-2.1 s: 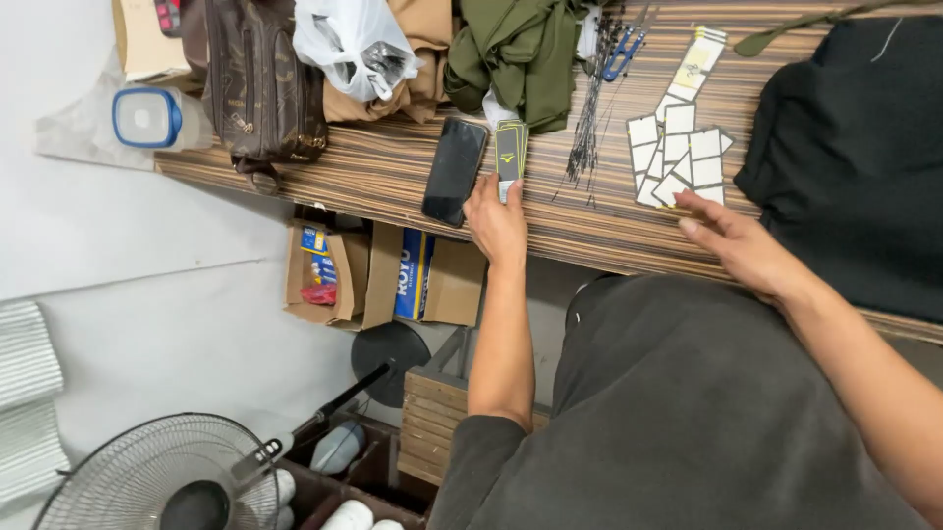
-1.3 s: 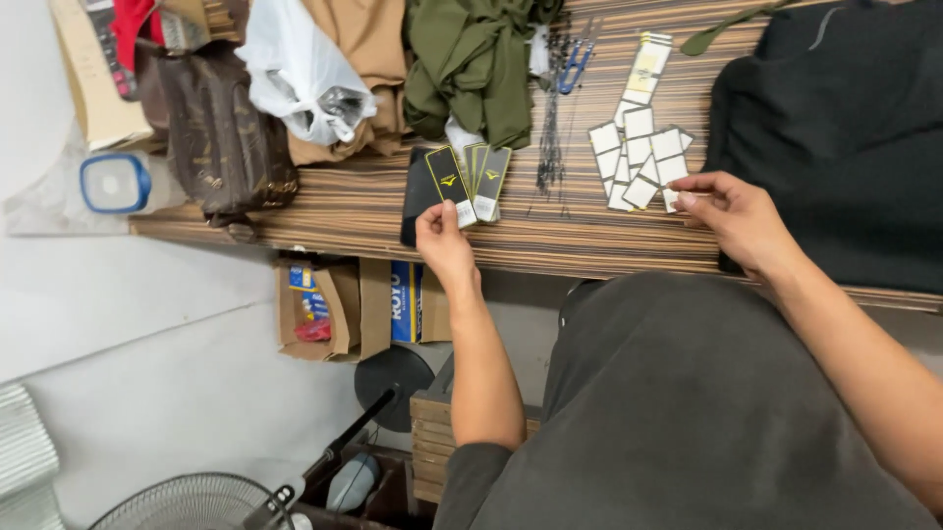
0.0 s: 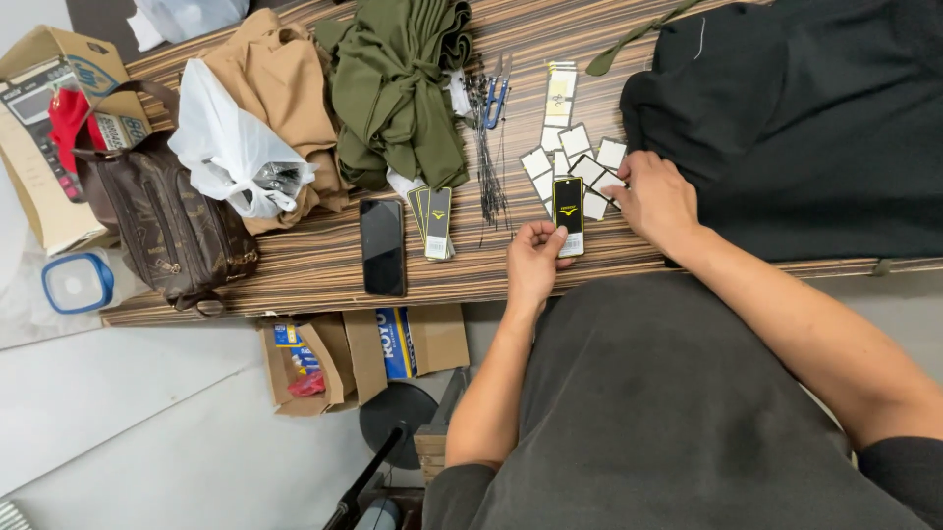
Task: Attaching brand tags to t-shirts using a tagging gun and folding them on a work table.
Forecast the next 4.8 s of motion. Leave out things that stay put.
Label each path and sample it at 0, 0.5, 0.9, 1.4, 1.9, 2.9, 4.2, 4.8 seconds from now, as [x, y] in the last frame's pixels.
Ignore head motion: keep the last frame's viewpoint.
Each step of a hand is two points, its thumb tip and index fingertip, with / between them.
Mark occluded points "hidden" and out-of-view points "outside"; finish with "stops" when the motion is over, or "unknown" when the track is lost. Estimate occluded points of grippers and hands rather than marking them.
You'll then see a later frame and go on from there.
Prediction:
black and yellow brand tag: [567, 215] [613, 200] [644, 207] [659, 225] [656, 224] [659, 230] [633, 253] [638, 247]
white label tag: [601, 180] [622, 160] hidden hidden hidden hidden hidden hidden
thin black tag string: hidden hidden hidden hidden [487, 174] [598, 212] hidden hidden
left hand: [563, 230]/[555, 230] [607, 214]/[592, 212] [621, 230]/[615, 228] [506, 181]/[500, 192] [490, 173]/[478, 170] [596, 217]/[587, 204] [616, 224]/[615, 219] [627, 224]/[622, 217]
right hand: [609, 192]/[626, 179] [631, 204]/[638, 204] [640, 206]/[620, 183] [650, 222]/[634, 211] [648, 221]/[633, 211] [629, 233]/[630, 230] [626, 247]/[604, 242] [628, 239]/[613, 223]

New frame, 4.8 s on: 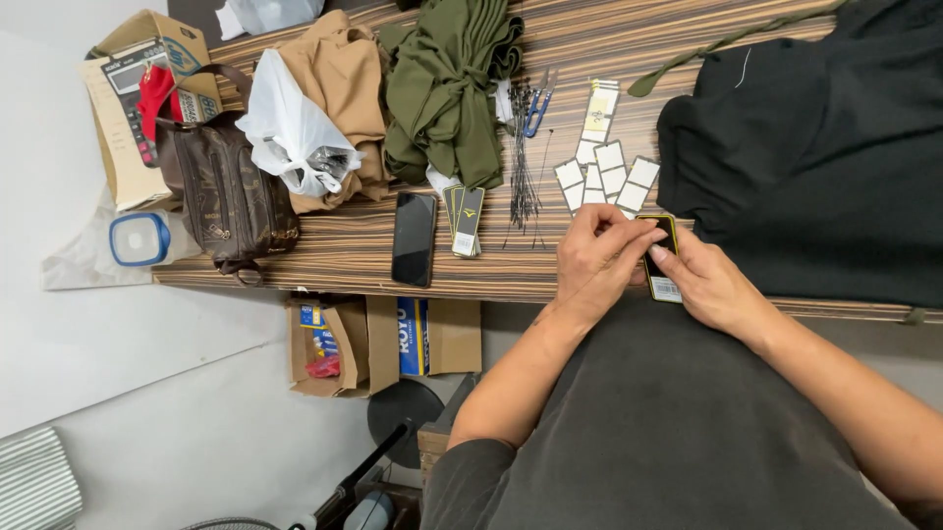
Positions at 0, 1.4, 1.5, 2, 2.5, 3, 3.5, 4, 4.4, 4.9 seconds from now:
black and yellow brand tag: [663, 258] [675, 257] [683, 259] [755, 220] [801, 238] [822, 267] [846, 280] outside outside outside
left hand: [653, 230]/[649, 223] [668, 231]/[668, 227] [674, 234]/[676, 228] [456, 219]/[444, 208] [437, 231]/[395, 219] [468, 223]/[446, 211] [809, 323]/[830, 309] [940, 268]/outside outside outside
right hand: [654, 248]/[641, 233] [690, 221]/[665, 215] [692, 216]/[675, 223] [774, 170]/[759, 168] [830, 197]/[808, 188] [852, 226]/[829, 214] [874, 236]/[853, 221] outside outside outside

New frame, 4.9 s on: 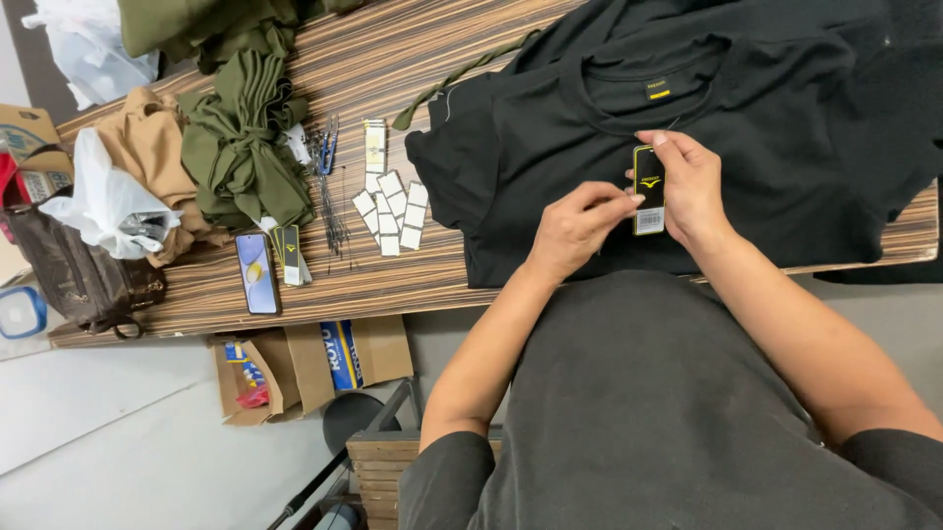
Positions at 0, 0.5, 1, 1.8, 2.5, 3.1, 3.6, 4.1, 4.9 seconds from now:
black and yellow brand tag: [648, 190] [658, 180] [662, 176] [655, 172] [656, 173] [658, 173] [656, 175] [657, 177] [658, 182]
thin black tag string: [640, 153] [640, 135] [638, 119] [633, 103] [638, 103] [640, 109] [637, 108] [640, 116] [643, 130]
left hand: [628, 207]/[639, 201] [624, 134]/[623, 137] [619, 128]/[619, 118] [618, 132]/[623, 140] [615, 130]/[626, 144] [624, 134]/[632, 144] [631, 109]/[621, 133] [682, 82]/[675, 84] [672, 91]/[667, 102]
right hand: [652, 137]/[638, 135] [662, 123]/[659, 109] [675, 94]/[663, 105] [654, 82]/[657, 105] [664, 76]/[649, 97] [663, 80]/[648, 95] [652, 90]/[650, 110] [658, 94]/[648, 106] [670, 117]/[680, 120]

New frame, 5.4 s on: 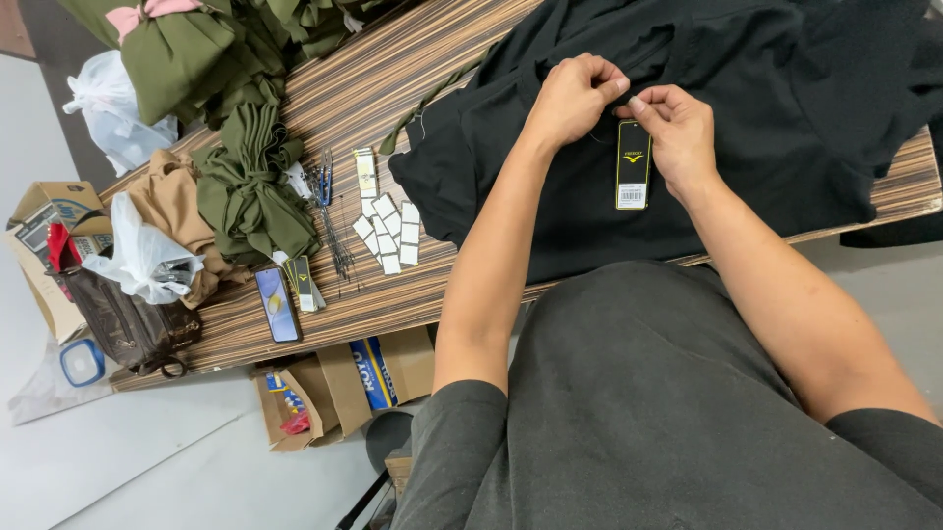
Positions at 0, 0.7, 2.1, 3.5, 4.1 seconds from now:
black and yellow brand tag: [632, 165] [632, 170] [629, 164] [618, 144] outside
thin black tag string: [610, 118] [628, 109] [617, 118] hidden hidden
left hand: [624, 80]/[620, 91] [629, 98]/[628, 105] [543, 245]/[541, 252] [612, 199]/[609, 210] [475, 279]/[470, 274]
right hand: [629, 100]/[630, 104] [626, 104]/[629, 107] [647, 170]/[641, 165] [642, 182]/[642, 172] [840, 199]/[855, 199]

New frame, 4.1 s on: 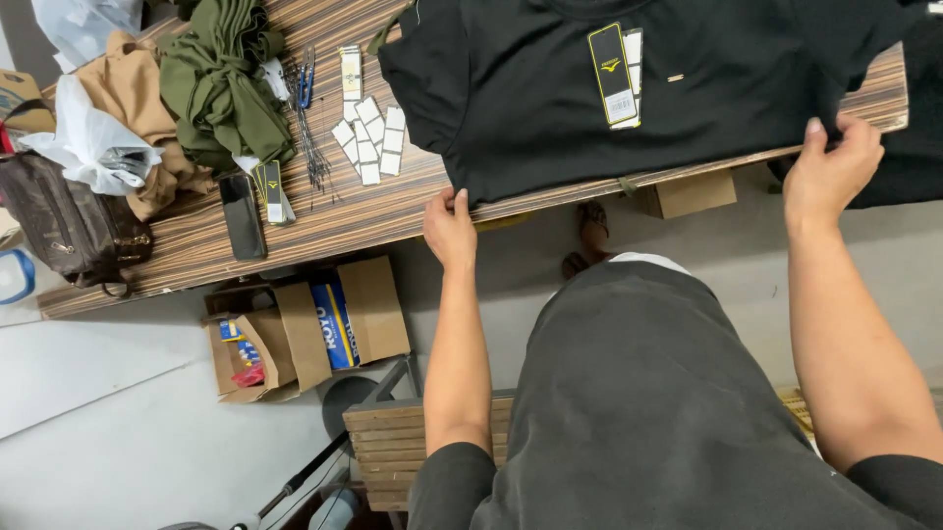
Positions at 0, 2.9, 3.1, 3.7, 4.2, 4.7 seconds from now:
black t-shirt: [648, 85] outside stops
black t-shirt: hidden outside outside outside [718, 22] [702, 133]
left hand: [460, 193]/[454, 191] [848, 232]/[813, 223] [822, 242]/[797, 240] [612, 176]/[612, 174] [527, 36]/[510, 3] [495, 258]/[498, 278]
right hand: [818, 123]/[832, 122] outside outside [877, 24]/[890, 9] [888, 72]/[875, 83] [882, 153]/[892, 147]

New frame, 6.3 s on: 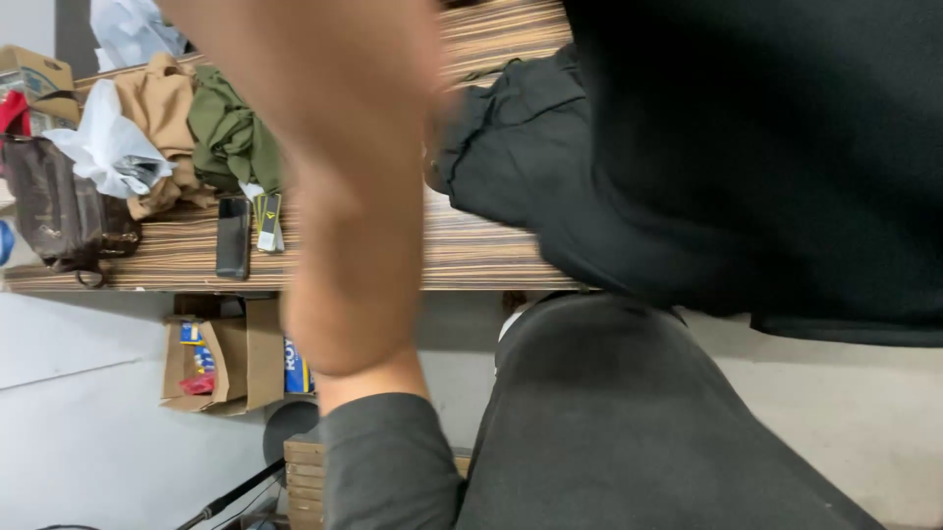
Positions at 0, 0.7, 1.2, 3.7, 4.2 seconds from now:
black t-shirt: [766, 162] [675, 176] [633, 183] [644, 178] [628, 183]
left hand: [695, 183]/[697, 107] [97, 36]/outside [485, 299]/[463, 289] [420, 263]/[386, 236] [466, 234]/[456, 219]
right hand: [891, 352]/[891, 329] [851, 276]/[845, 268] [814, 317]/[783, 286] [901, 259]/[902, 287] [703, 168]/[699, 152]

